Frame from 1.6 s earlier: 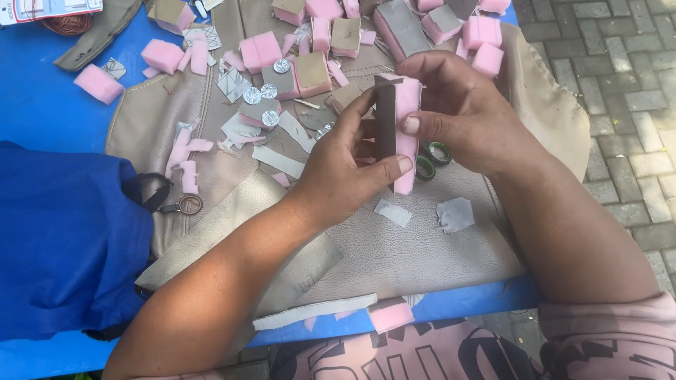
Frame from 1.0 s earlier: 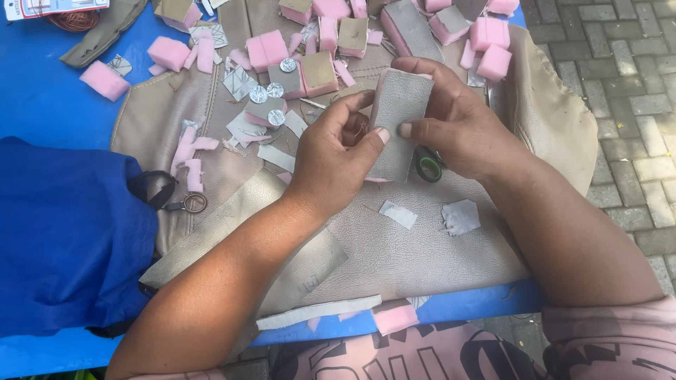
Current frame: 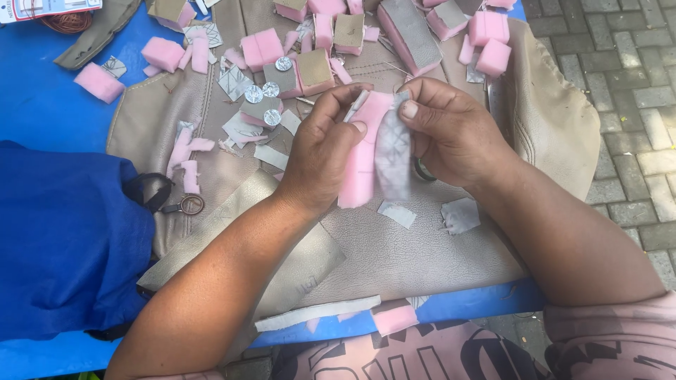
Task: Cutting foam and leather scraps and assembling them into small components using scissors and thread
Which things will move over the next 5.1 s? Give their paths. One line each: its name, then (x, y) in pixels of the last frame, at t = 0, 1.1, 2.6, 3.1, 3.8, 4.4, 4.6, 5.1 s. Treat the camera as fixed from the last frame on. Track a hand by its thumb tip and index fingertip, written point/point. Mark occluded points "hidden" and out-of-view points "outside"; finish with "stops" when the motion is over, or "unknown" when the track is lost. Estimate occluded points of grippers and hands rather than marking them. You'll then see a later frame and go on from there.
long pink foam block: (362, 150) (368, 199) (371, 182) (335, 189) (337, 160) (343, 151) (343, 154) (346, 157)
grey leather rectangle with grid backing: (394, 148) (406, 145) (401, 98) (382, 99) (412, 70) (355, 110) (348, 121) (349, 121)
grey leather rectangle with grid backing: (355, 108) (350, 201) (359, 182) hidden hidden hidden hidden hidden
left hand: (360, 127)/(369, 92) (379, 128)/(379, 132) (348, 110)/(355, 87) (335, 95)/(335, 119) (359, 137)/(348, 101) (289, 87)/(327, 64) (289, 88)/(324, 66) (293, 92)/(330, 66)
right hand: (402, 109)/(400, 110) (402, 163)/(387, 120) (431, 95)/(435, 82) (426, 100)/(417, 87) (426, 89)/(450, 88) (389, 138)/(386, 155) (378, 149)/(383, 164) (381, 149)/(385, 162)

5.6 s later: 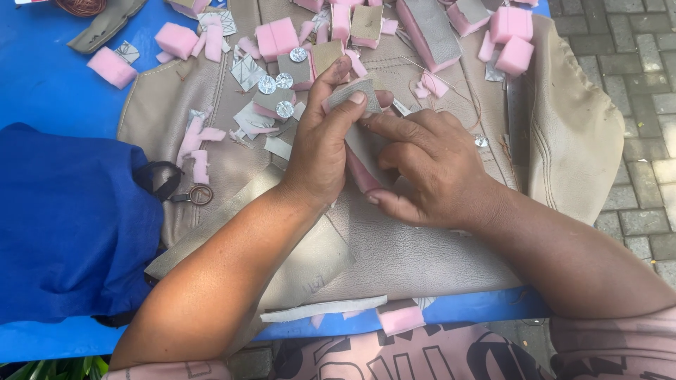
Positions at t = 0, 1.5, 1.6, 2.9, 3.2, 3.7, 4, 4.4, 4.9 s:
long pink foam block: (360, 164) (402, 117) (402, 118) (397, 113) (420, 122) (402, 122) (399, 127) stops
grey leather rectangle with grid backing: (361, 125) (403, 134) (404, 135) (419, 113) (444, 117) (421, 125) (419, 124) (414, 128) (411, 128)
grey leather rectangle with grid backing: hidden hidden hidden (379, 101) (396, 109) (386, 100) (383, 99) stops
left hand: (359, 95)/(351, 60) (396, 118)/(390, 112) (400, 123)/(392, 113) (411, 125)/(386, 68) (418, 141)/(383, 56) (380, 123)/(379, 71) (377, 122)/(380, 73) (375, 116)/(389, 71) (381, 121)/(396, 73)
right hand: (368, 196)/(389, 167) (408, 105)/(404, 105) (410, 102)/(405, 101) (413, 123)/(422, 71) (426, 115)/(424, 61) (402, 123)/(428, 65) (395, 133)/(425, 74) (398, 133)/(430, 77) (393, 132)/(425, 83)

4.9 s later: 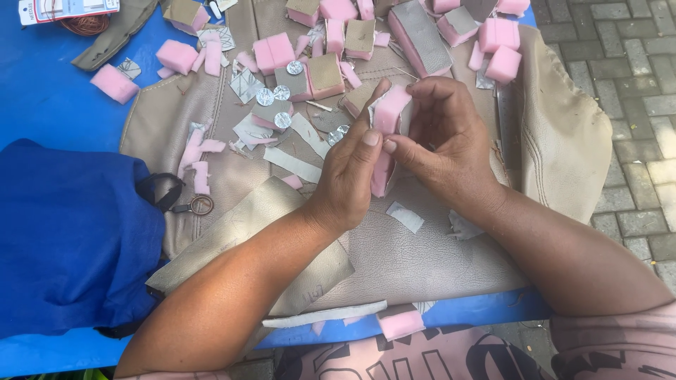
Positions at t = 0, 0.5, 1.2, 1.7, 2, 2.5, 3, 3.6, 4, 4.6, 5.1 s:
long pink foam block: (387, 137) (384, 133) (374, 143) (334, 115) (337, 113) (340, 115) (384, 148) (390, 163) (386, 163) (390, 127) (414, 107)
grey leather rectangle with grid backing: (399, 137) (401, 127) (398, 143) (444, 190) (413, 209) stops
grey leather rectangle with grid backing: (372, 114) (369, 127) (351, 119) hidden hidden hidden (354, 126) hidden hidden (373, 149) (367, 117)
left hand: (372, 130)/(386, 84) (409, 155)/(378, 87) (372, 134)/(371, 130) (317, 99)/(319, 89) (323, 92)/(325, 86) (325, 94)/(326, 74) (383, 132)/(378, 134) (390, 153)/(383, 150) (388, 150)/(383, 151) (373, 122)/(379, 84) (343, 110)/(341, 142)
right hand: (385, 140)/(414, 93) (393, 134)/(402, 89) (406, 116)/(394, 98) (435, 169)/(428, 175) (396, 196)/(404, 215) (366, 161)/(374, 158) (399, 128)/(399, 117) (421, 118)/(424, 122) (393, 122)/(396, 113) (382, 140)/(405, 102) (414, 111)/(436, 76)

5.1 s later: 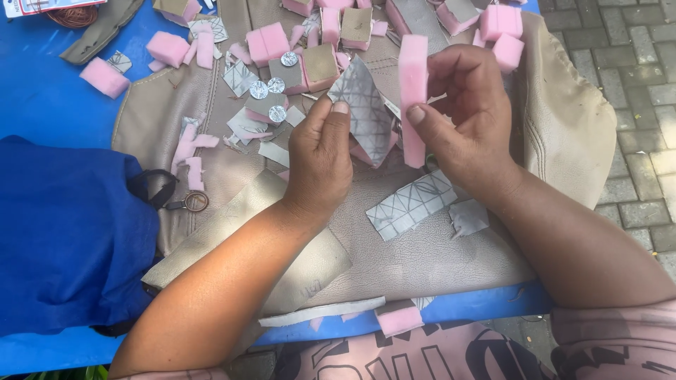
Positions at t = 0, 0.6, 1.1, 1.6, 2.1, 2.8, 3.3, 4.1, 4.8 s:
long pink foam block: (413, 100) (385, 110) (382, 111) (385, 127) (380, 116) (393, 125) (394, 119) (389, 117) (346, 118)
grey leather rectangle with grid backing: (364, 111) (359, 122) (357, 106) hidden hidden (373, 125) (374, 131) (387, 73) hidden
left hand: (340, 104)/(337, 137) (355, 117)/(368, 134) (394, 137)/(393, 110) (388, 131)/(382, 100) (385, 122)/(363, 82) (359, 111)/(369, 109) (362, 114)/(370, 114) (367, 110)/(363, 91) (346, 98)/(342, 82)
right hand: (413, 105)/(435, 68) (381, 136)/(403, 90) (380, 137)/(397, 98) (403, 131)/(398, 80) (389, 138)/(402, 82) (389, 118)/(392, 77) (384, 134)/(405, 76) (427, 95)/(405, 68) (371, 155)/(370, 134)

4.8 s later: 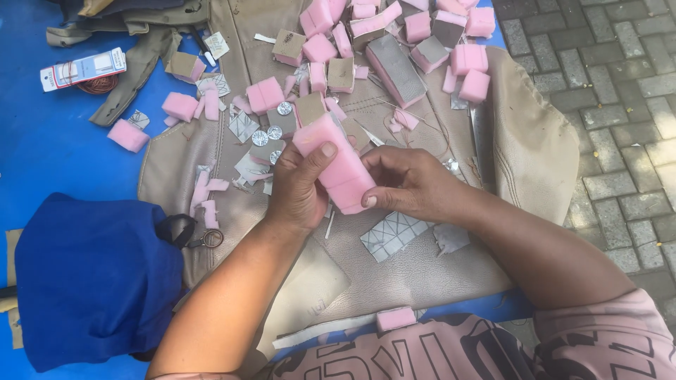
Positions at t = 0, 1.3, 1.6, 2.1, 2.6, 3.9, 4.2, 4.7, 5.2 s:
long pink foam block: (336, 164) (334, 174) (320, 163) (322, 163) (300, 146) (321, 160) (326, 163) (327, 166) (312, 157)
grey leather rectangle with grid backing: hidden hidden (329, 135) (330, 135) (305, 119) hidden hidden hidden hidden
scissors with black and green handles: (373, 139) (385, 111) (354, 134) (350, 135) (360, 147) (348, 156) (349, 154) (353, 145) (377, 132)
left hand: (335, 146)/(331, 131) (334, 156)/(326, 140) (316, 151)/(310, 130) (316, 151)/(312, 131) (291, 125)/(286, 113) (311, 136)/(306, 131) (318, 139)/(313, 134) (319, 141)/(314, 138) (298, 133)/(301, 120)
right hand: (358, 195)/(357, 175) (412, 132)/(419, 108) (379, 149)/(400, 118) (379, 145)/(388, 136) (366, 190)/(377, 185) (361, 200)/(379, 187) (361, 199)/(378, 186) (359, 192)/(376, 189) (406, 158)/(416, 145)

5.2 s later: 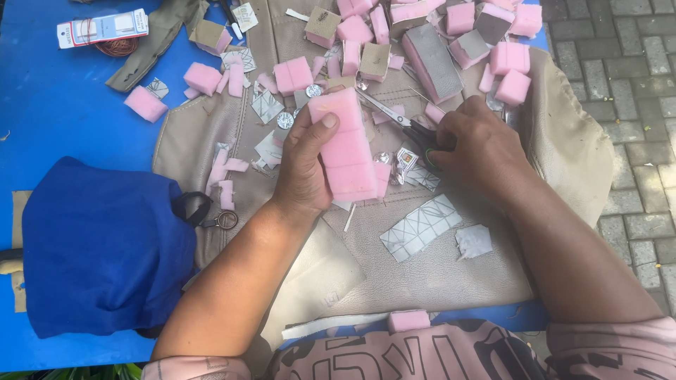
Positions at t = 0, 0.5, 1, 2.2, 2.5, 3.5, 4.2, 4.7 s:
long pink foam block: (344, 146) (336, 127) (385, 150) (397, 153) (395, 152) (398, 139) (405, 143) (409, 147)
grey leather rectangle with grid backing: (420, 227) (407, 232) (433, 151) (419, 169) (419, 165) (415, 180) (420, 170) (421, 172)
scissors with black and green handles: (412, 127) (380, 104) stops
left hand: (335, 119)/(336, 105) (314, 106)/(324, 81) (384, 153)/(377, 111) (389, 165)/(391, 124) (388, 162)/(390, 121) (385, 159)/(383, 113) (383, 166)/(388, 121) (387, 168)/(394, 125)
right hand: (434, 156)/(447, 144) (422, 248)/(396, 219) (430, 147)/(452, 133) (427, 144)/(425, 145) (428, 138)/(429, 140) (437, 149)/(442, 139) (430, 149)/(431, 147) (426, 152)/(432, 150)

